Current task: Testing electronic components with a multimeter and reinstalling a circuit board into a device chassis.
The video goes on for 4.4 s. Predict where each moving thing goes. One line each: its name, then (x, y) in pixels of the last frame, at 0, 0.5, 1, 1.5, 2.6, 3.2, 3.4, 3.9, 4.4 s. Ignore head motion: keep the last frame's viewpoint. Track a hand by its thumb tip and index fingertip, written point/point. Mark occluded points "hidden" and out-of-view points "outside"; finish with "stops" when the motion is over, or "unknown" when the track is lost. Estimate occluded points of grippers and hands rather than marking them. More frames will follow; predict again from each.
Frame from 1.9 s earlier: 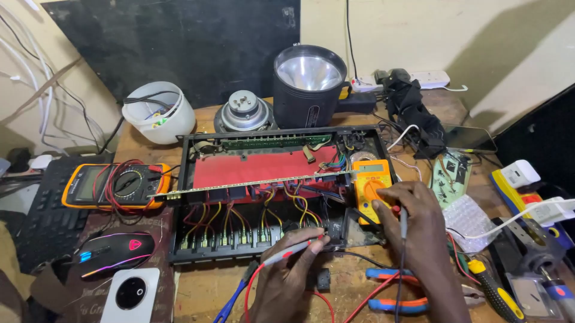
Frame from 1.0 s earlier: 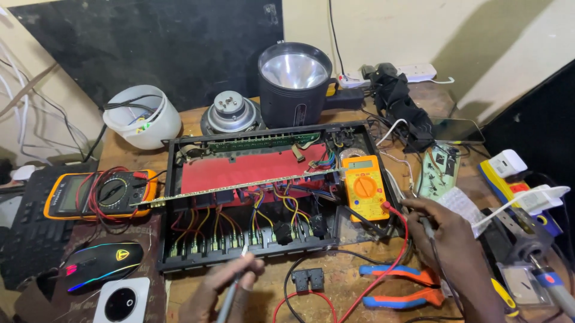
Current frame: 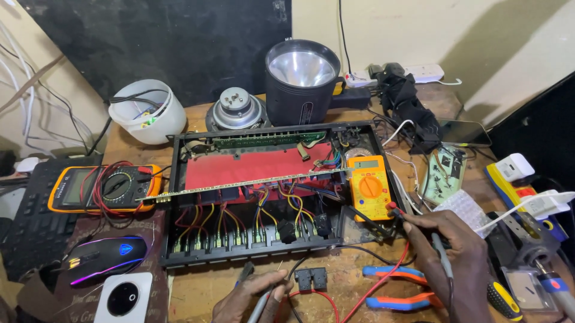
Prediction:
red-tipped multimeter probe: (261, 303) (262, 306) (265, 307) (261, 306) (268, 300) (266, 304) (269, 304) (266, 306) (281, 282)
black-tipped multimeter probe: (441, 254) (431, 258) (431, 255) (421, 208) (410, 203) (403, 199) (403, 202) (402, 199) (353, 249)
small yellow multimeter: (369, 188) (369, 188) (369, 188) (368, 183) (361, 173) (361, 174) (361, 174) (362, 175) (368, 177)
left hand: (283, 293)/(282, 266) (287, 295)/(285, 269) (289, 292)/(288, 272) (286, 292)/(286, 270) (289, 283)/(292, 263) (289, 287)/(291, 269) (292, 291)/(294, 268) (288, 292)/(291, 273) (301, 289)/(303, 270)
right hand: (409, 224)/(405, 214) (405, 229)/(406, 215) (404, 233)/(402, 221) (389, 203)/(382, 184) (380, 194)/(379, 191) (372, 193)/(379, 189) (368, 194)/(383, 185) (373, 188)/(383, 184) (322, 234)/(325, 213)

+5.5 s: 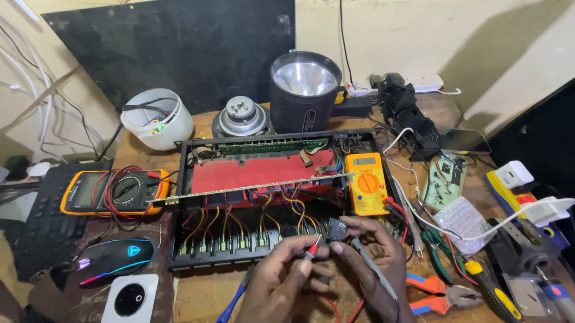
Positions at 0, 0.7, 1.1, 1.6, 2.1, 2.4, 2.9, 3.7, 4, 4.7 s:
red-tipped multimeter probe: (308, 256) (307, 252) (310, 254) (313, 259) (316, 265) (318, 269) (309, 285) (306, 288) (305, 284) (306, 281)
black-tipped multimeter probe: (370, 263) (371, 264) (368, 264) (366, 265) (353, 268) (351, 271) (355, 271) (351, 271) (386, 264) (382, 260)
small black relay: (337, 230) (335, 230) (333, 232) (331, 235) (328, 237) (327, 243) (329, 243) (327, 246) (325, 245) (322, 241)
left hand: (310, 260)/(321, 242) (319, 242)/(321, 231) (325, 243)/(325, 239) (328, 247)/(322, 246) (328, 246)/(320, 252) (318, 255)/(320, 266) (322, 259)/(321, 237) (317, 258)/(319, 245) (318, 256)/(321, 244) (313, 252)/(317, 241)
right hand: (336, 244)/(343, 221) (336, 244)/(344, 221) (333, 246)/(342, 223) (333, 247)/(338, 223) (327, 253)/(333, 226) (327, 256)/(333, 229) (330, 254)/(336, 230) (325, 257)/(331, 230) (362, 250)/(345, 233) (370, 263)/(370, 233)

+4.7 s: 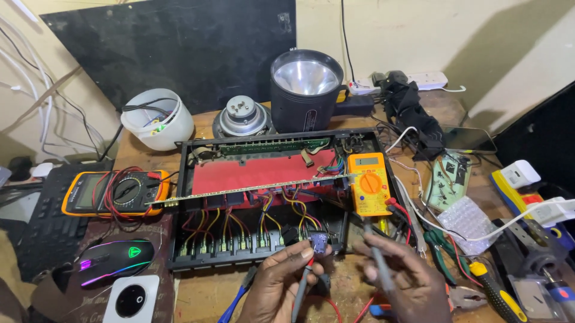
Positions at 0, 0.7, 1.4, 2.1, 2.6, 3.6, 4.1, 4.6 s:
red-tipped multimeter probe: (303, 284) (303, 283) (304, 281) (303, 282) (308, 302) (292, 294) (316, 303) (312, 304)
black-tipped multimeter probe: (379, 263) (333, 275) (330, 276) (336, 270) (360, 271) (359, 278) (360, 271) (355, 275)
small black relay: (319, 243) (318, 240) (318, 241) (318, 241) (334, 260) (366, 244) stops
left hand: (310, 254)/(314, 243) (309, 249)/(320, 238) (309, 252)/(317, 241) (308, 253)/(312, 242) (325, 270)/(335, 254) (303, 262)/(305, 252) (324, 275)/(335, 260) (322, 276)/(332, 265)
right hand: (367, 266)/(367, 235) (329, 283)/(334, 259) (326, 287)/(328, 264) (336, 281)/(332, 257) (336, 272)/(335, 245) (329, 288)/(332, 262) (333, 272)/(336, 247) (331, 277)/(330, 247)

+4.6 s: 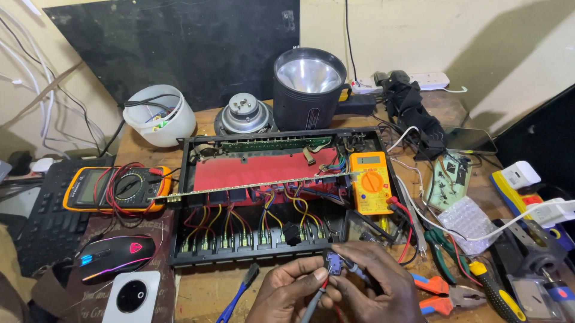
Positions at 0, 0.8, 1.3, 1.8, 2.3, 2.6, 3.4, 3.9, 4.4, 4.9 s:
red-tipped multimeter probe: (314, 301) (308, 294) (313, 295) (313, 295) (310, 289) (309, 287) (309, 286) (308, 287) (318, 306) (311, 302)
black-tipped multimeter probe: (358, 273) (359, 279) (349, 271) (350, 270) (361, 270) (349, 279) (337, 276) (334, 275) (371, 286) (410, 271)
small black relay: (333, 263) (324, 253) (328, 257) (327, 257) (324, 251) (321, 249) (319, 250) (319, 249) (338, 265) (387, 257)
left hand: (324, 274)/(334, 263) (314, 267)/(327, 254) (323, 269)/(330, 257) (321, 267)/(331, 257) (314, 261)/(327, 251) (312, 262)/(325, 251) (313, 261)/(326, 250) (312, 261)/(324, 250) (330, 281)/(331, 265) (319, 275)/(327, 264)
right hand: (334, 275)/(333, 245) (344, 275)/(345, 241) (336, 266)/(328, 240) (335, 265)/(328, 238) (352, 262)/(345, 233) (341, 273)/(340, 272) (334, 273)/(333, 279) (332, 274)/(332, 279) (338, 282)/(355, 244) (378, 266)/(392, 246)

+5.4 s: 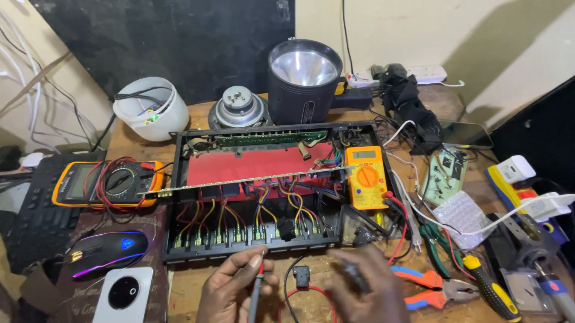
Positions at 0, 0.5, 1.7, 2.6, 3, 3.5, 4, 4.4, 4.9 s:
red-tipped multimeter probe: (257, 287) (290, 306) (292, 297) (292, 296) (290, 297) (301, 306) (298, 304) (292, 301) (284, 300)
black-tipped multimeter probe: (355, 275) (336, 276) (327, 291) (325, 294) (331, 295) (348, 284) (389, 259) (341, 253) (300, 232)
small black relay: (302, 276) (306, 267) (307, 260) (307, 260) (304, 259) (320, 266) (373, 244) (374, 241) (375, 237)
left hand: (256, 262)/(263, 250) (295, 281)/(298, 263) (296, 276)/(309, 263) (295, 275)/(309, 263) (294, 273)/(302, 262) (307, 282)/(320, 273) (299, 279)/(312, 269) (296, 276)/(304, 268) (286, 274)/(292, 268)
right hand: (325, 277)/(327, 251) (305, 278)/(307, 253) (319, 287)/(327, 286) (314, 284)/(320, 294) (313, 285)/(319, 282) (318, 280)/(323, 257) (367, 251)/(379, 235) (319, 253)/(324, 238) (286, 238)/(279, 215)

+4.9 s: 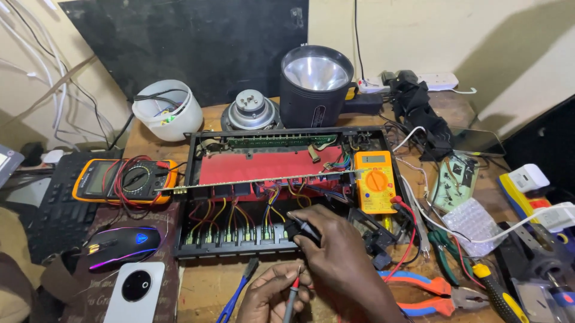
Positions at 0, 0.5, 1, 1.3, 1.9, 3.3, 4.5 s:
red-tipped multimeter probe: (292, 299) (300, 293) (303, 294) (304, 292) (305, 287) (305, 288) (314, 296)
black-tipped multimeter probe: (310, 231) (340, 261) (340, 267) (341, 269) (351, 281) (343, 282) (364, 266)
small black relay: (293, 230) (318, 250) (319, 252) (318, 254) (318, 252) (317, 253) hidden
left hand: (295, 274)/(300, 267) (304, 270)/(309, 254) (308, 270)/(313, 258) (310, 269)/(313, 260) (308, 265)/(318, 256) (307, 264)/(314, 255) (207, 202)/(188, 169)
right hand: (296, 237)/(290, 215) (321, 262)/(314, 234) (317, 262)/(315, 234) (319, 262)/(315, 237) (335, 276)/(334, 266) (328, 273)/(327, 279) (348, 262)/(349, 239)

